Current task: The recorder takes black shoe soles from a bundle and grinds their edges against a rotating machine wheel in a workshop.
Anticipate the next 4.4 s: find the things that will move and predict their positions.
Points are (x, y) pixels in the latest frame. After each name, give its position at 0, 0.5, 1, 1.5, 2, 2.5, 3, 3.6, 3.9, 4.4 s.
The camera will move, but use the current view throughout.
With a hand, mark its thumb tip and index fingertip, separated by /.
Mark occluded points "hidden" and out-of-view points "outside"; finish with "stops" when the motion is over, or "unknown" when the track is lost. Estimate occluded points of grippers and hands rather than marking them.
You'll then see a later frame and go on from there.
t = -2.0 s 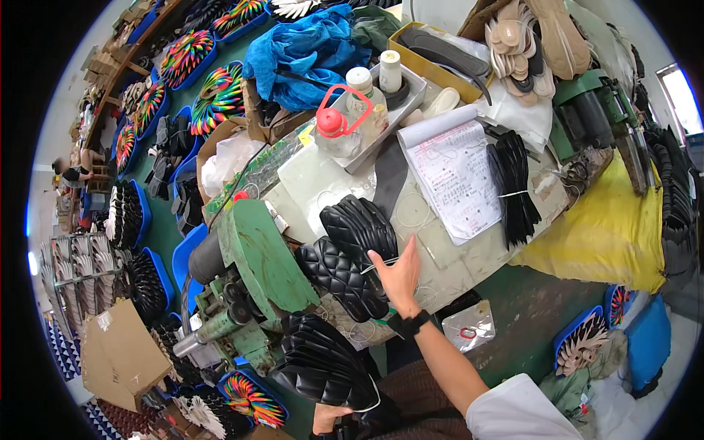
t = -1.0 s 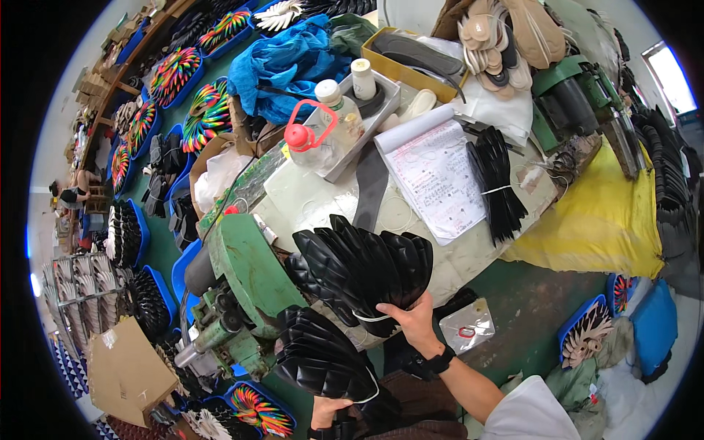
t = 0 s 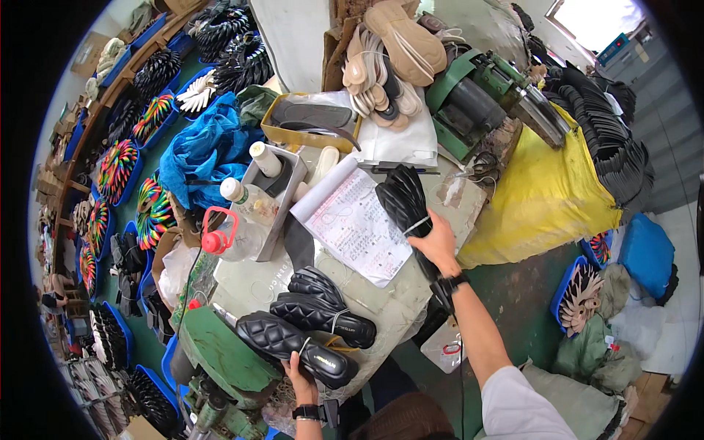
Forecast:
bundle of black quilted soles: (411, 216) (392, 312) (380, 377) (331, 416) outside outside outside outside outside outside
bundle of black quilted soles: (295, 348) (302, 342) (310, 365) stops
left hand: (291, 354)/(288, 343) (326, 360)/(297, 351) outside/(336, 399) outside/(322, 428) outside/(308, 434) outside outside outside outside outside
right hand: (412, 239)/(430, 207) (436, 360)/(413, 319) (434, 389)/(380, 371) outside/(355, 411) outside outside outside (210, 412)/(222, 397) (186, 398)/(199, 392) (205, 417)/(215, 406)

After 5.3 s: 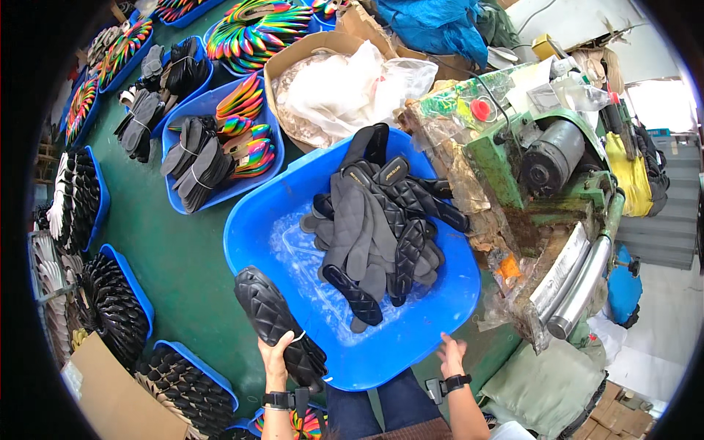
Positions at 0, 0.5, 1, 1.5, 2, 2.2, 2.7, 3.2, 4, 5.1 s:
bundle of black quilted soles: (279, 328) outside outside outside outside outside outside outside (566, 418) outside
blue plastic tub of soles: (352, 258) (318, 329) (250, 406) (260, 370) (260, 358) stops
left hand: (291, 336)/(271, 317) outside outside outside outside outside outside outside (572, 414)/(537, 422) outside/(466, 428)
right hand: (453, 334)/(467, 335) (440, 368)/(433, 350) (337, 415)/(333, 402) (317, 376)/(316, 370) outside outside outside (558, 363)/(556, 355) (592, 411)/(598, 383) (583, 322)/(589, 299)

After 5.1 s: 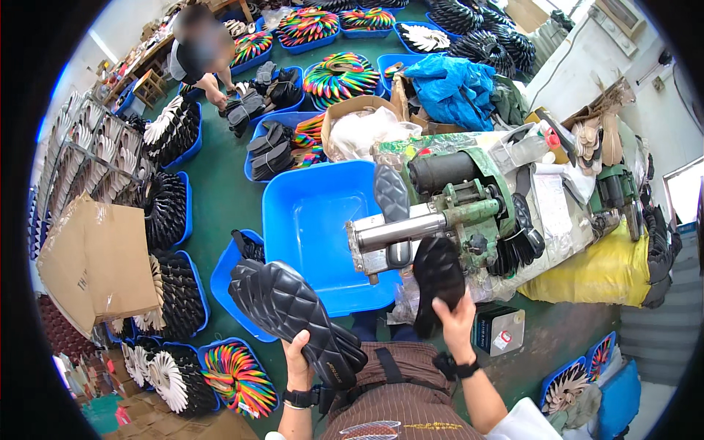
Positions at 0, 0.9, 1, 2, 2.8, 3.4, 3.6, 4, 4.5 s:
bundle of black quilted soles: (295, 319) (338, 304) (338, 304) (325, 316) (341, 309) (345, 314) (349, 312) (350, 308) (345, 310)
left hand: (301, 333)/(301, 313) (360, 333)/(347, 306) (358, 337)/(347, 306) (348, 347)/(354, 317) (363, 334)/(363, 313) (357, 339)/(358, 314) (365, 338)/(365, 316) (374, 337)/(370, 318) (374, 336)/(372, 318)
right hand: (434, 298)/(443, 277) (371, 339)/(387, 305) (371, 340)/(390, 302) (414, 309)/(414, 302) (405, 323)/(420, 305) (425, 271)/(421, 269) (378, 323)/(378, 318) (375, 324)/(380, 320) (403, 314)/(407, 312)

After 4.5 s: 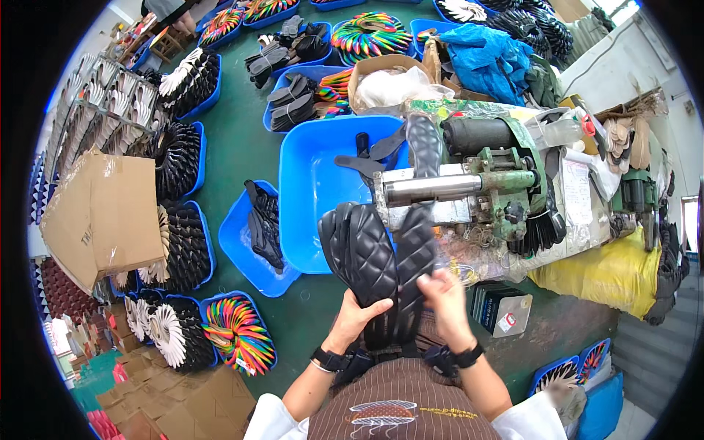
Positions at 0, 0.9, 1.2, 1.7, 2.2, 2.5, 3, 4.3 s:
bundle of black quilted soles: (361, 269) (371, 263) (370, 260) (379, 267) (394, 260) hidden hidden hidden
bundle of black quilted soles: (542, 229) (542, 229) (542, 229) (542, 229) (542, 229) (542, 229) (541, 208) (645, 237)
left hand: (390, 300)/(389, 280) (391, 291)/(397, 278) (383, 287)/(387, 278) (389, 288)/(395, 286) (398, 279)/(399, 263) (401, 279)/(392, 252) (395, 277)/(390, 262) (535, 236)/(545, 210)
right hand: (422, 280)/(426, 278) (449, 239)/(448, 245) (452, 248)/(454, 251) (443, 235)/(445, 234) (410, 272)/(409, 268) (444, 241)/(442, 246) (545, 238)/(557, 230) (581, 347)/(583, 347)

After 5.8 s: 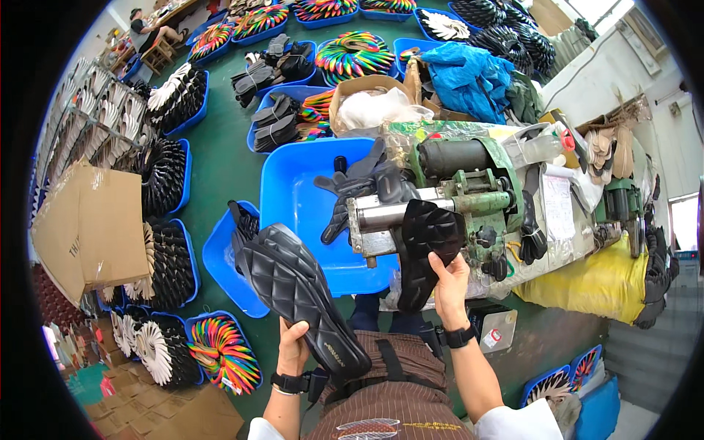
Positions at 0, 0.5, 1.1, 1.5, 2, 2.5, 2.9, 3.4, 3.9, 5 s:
bundle of black quilted soles: (303, 299) (310, 307) (331, 299) (336, 302) (304, 295) (330, 295) (339, 302) (336, 302) (328, 295) (344, 299)
left hand: (306, 326)/(301, 294) (323, 339)/(317, 300) (367, 340)/(356, 303) (356, 332)/(353, 296) (332, 323)/(335, 291) (367, 328)/(356, 297) (364, 337)/(358, 303) (368, 333)/(359, 296) (362, 324)/(351, 296) (367, 325)/(361, 297)
right hand: (429, 262)/(434, 246) (416, 277)/(415, 268) (360, 329)/(381, 300) (373, 323)/(383, 297) (428, 274)/(439, 259) (386, 292)/(390, 281) (369, 325)/(381, 310) (402, 316)/(400, 297) (418, 310)/(423, 294) (415, 266)/(413, 264)

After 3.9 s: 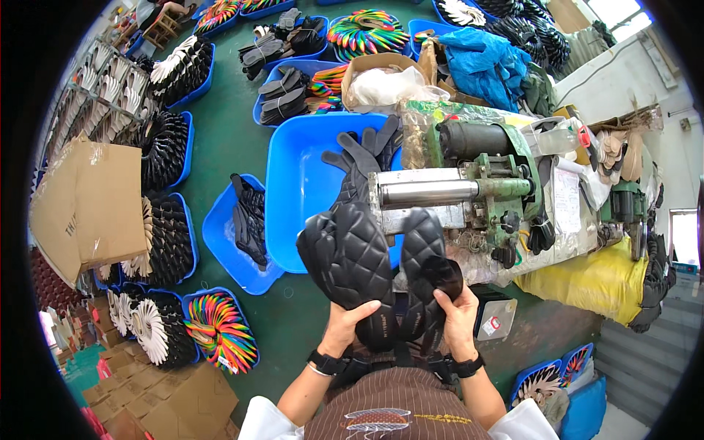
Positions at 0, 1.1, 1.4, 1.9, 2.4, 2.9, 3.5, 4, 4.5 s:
bundle of black quilted soles: (350, 273) (364, 277) (360, 281) (370, 281) (374, 278) (364, 274) (378, 274) (398, 275) hidden
left hand: (378, 305)/(366, 274) (383, 306)/(376, 276) (382, 310)/(382, 283) (389, 305)/(385, 278) (391, 299)/(385, 278) (390, 293)/(389, 273) (381, 288)/(387, 273) (394, 281)/(405, 275) (381, 275)/(374, 254)
right hand: (434, 292)/(440, 276) (434, 246)/(432, 244) (450, 256)/(453, 254) (429, 250)/(429, 254) (399, 288)/(402, 282) (434, 273)/(437, 274) (429, 249)/(431, 249) (401, 295)/(400, 282) (447, 289)/(447, 286)

